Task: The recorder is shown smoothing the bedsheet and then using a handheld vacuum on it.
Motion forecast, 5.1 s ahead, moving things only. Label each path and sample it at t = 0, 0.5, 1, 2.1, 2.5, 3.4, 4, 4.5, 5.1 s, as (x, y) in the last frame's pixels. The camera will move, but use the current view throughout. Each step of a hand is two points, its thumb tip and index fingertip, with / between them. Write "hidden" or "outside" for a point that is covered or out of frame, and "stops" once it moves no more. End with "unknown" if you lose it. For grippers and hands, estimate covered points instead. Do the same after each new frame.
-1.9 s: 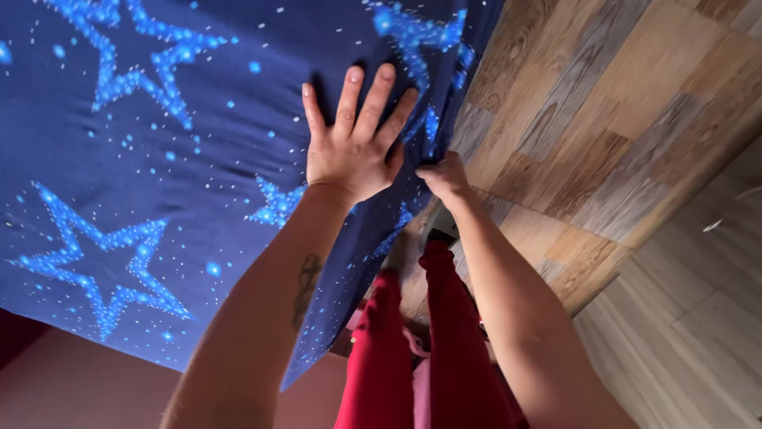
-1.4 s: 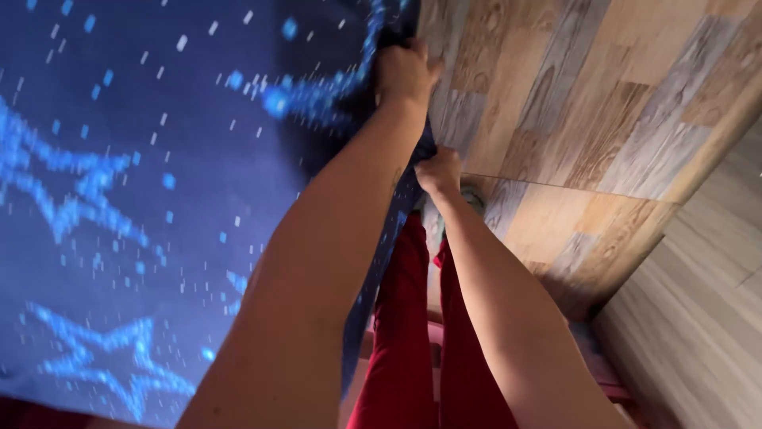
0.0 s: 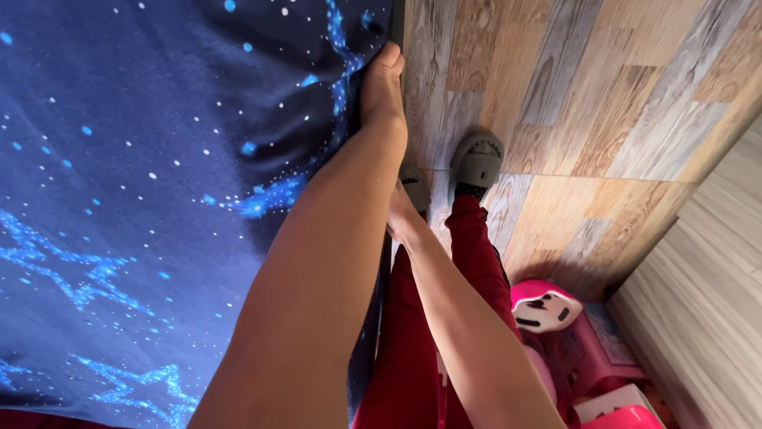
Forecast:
dark blue star-patterned bedsheet: (173, 197) (143, 182) hidden outside outside outside outside outside outside
left hand: (375, 117)/(387, 74) (404, 68)/(404, 63) unknown
right hand: (371, 172)/(367, 168) (369, 151)/(369, 151) (420, 12)/(413, 7) outside outside outside outside outside outside

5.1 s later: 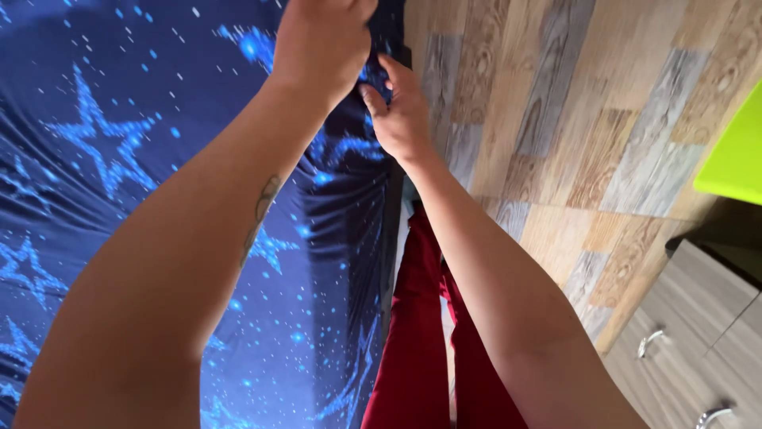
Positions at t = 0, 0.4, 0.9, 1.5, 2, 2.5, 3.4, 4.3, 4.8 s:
dark blue star-patterned bedsheet: (167, 173) (172, 261) (177, 204) (200, 184) (207, 170) (208, 145) (220, 154) (231, 166) (236, 166)
left hand: (343, 36)/(346, 32) (383, 161)/(388, 154) (368, 57)/(361, 34) (377, 29)/(376, 29) (370, 56)/(362, 54) (370, 35)/(363, 34) (396, 105)/(382, 91) (396, 138)/(398, 132) (400, 137)/(401, 130)
right hand: (367, 85)/(387, 51) (401, 155)/(394, 151) (394, 131)/(398, 128) (397, 128)/(397, 127) (391, 107)/(373, 126) (383, 100)/(368, 112) (405, 114)/(402, 117) (395, 138)/(393, 134) (389, 189)/(397, 183)

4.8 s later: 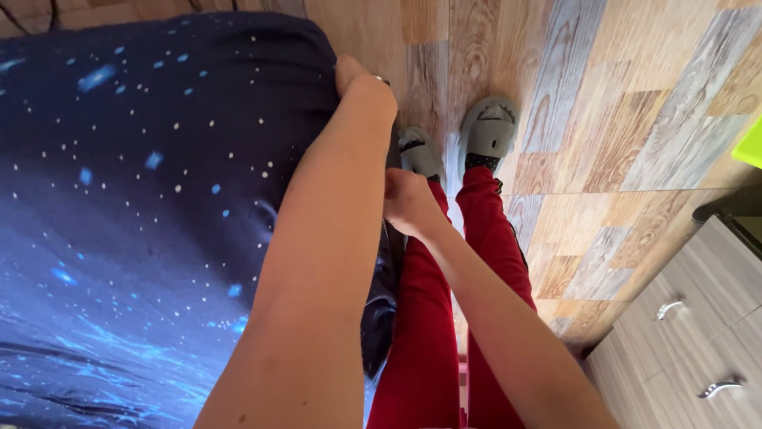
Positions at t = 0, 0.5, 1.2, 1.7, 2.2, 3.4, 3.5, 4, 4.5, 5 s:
dark blue star-patterned bedsheet: (173, 214) (179, 235) (168, 213) (175, 208) (170, 216) (31, 370) (42, 360) (34, 352) (109, 307) (112, 285)
left hand: (373, 117)/(375, 102) (373, 117)/(369, 107) (384, 134)/(385, 117) (385, 116)/(376, 105) (376, 104)/(363, 89) (30, 124)/outside (32, 133)/outside outside outside outside
right hand: (367, 199)/(377, 186) (387, 198)/(394, 192) (373, 122)/(379, 115) (352, 128)/(355, 109) (360, 129)/(360, 117) (85, 100)/(109, 62) (80, 84)/(109, 71) outside outside outside

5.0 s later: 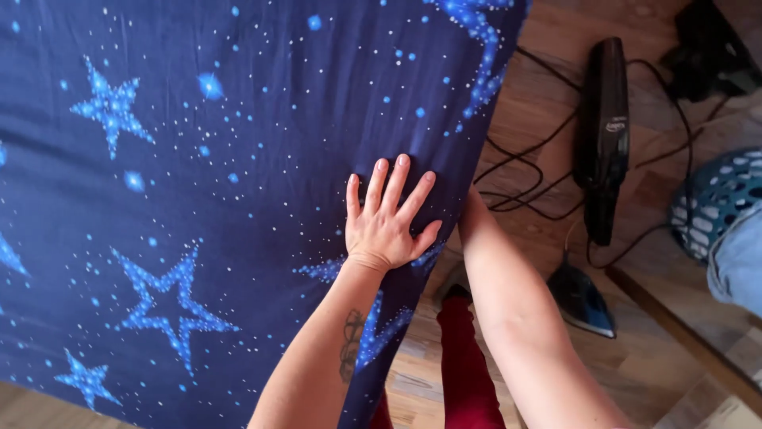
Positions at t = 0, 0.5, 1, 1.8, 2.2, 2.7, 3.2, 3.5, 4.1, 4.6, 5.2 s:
dark blue star-patterned bedsheet: (226, 191) (244, 206) (254, 208) (257, 99) outside outside outside outside outside outside outside
left hand: (437, 222)/(431, 172) (438, 220)/(433, 173) (465, 59)/outside (479, 52)/outside (479, 71)/(460, 14) outside outside outside unknown
right hand: (445, 135)/(432, 135) (439, 136)/(433, 132) (473, 132)/(476, 149) outside outside outside outside outside outside unknown

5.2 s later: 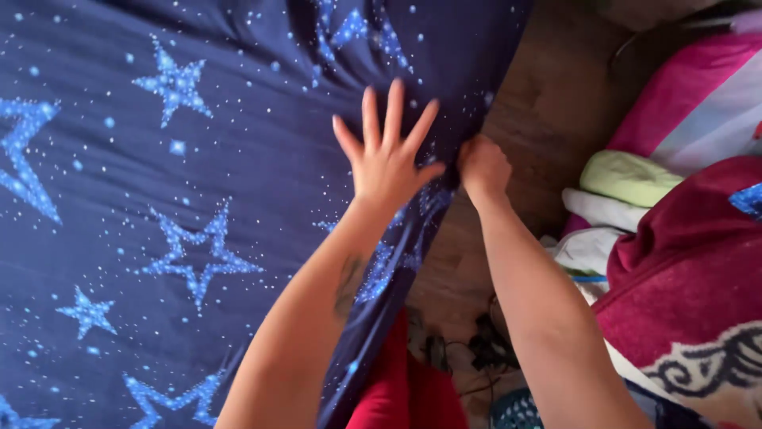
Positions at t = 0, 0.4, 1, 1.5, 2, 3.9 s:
dark blue star-patterned bedsheet: (226, 197) (232, 154) (286, 84) outside outside outside
left hand: (442, 178)/(434, 110) (447, 157)/(450, 84) outside outside outside outside
right hand: (470, 145)/(471, 152) outside/(522, 5) outside/(545, 2) outside outside outside

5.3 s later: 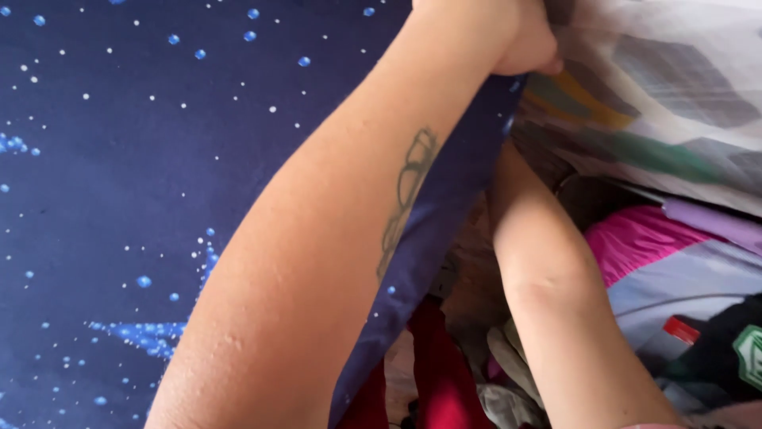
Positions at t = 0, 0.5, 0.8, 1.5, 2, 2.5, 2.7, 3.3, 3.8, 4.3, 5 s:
dark blue star-patterned bedsheet: (202, 179) (206, 167) (217, 203) outside outside outside outside outside outside outside outside
right hand: (503, 194)/(495, 181) (485, 65)/(481, 57) (501, 79)/(498, 70) (322, 236)/(327, 176) outside outside outside outside outside outside outside

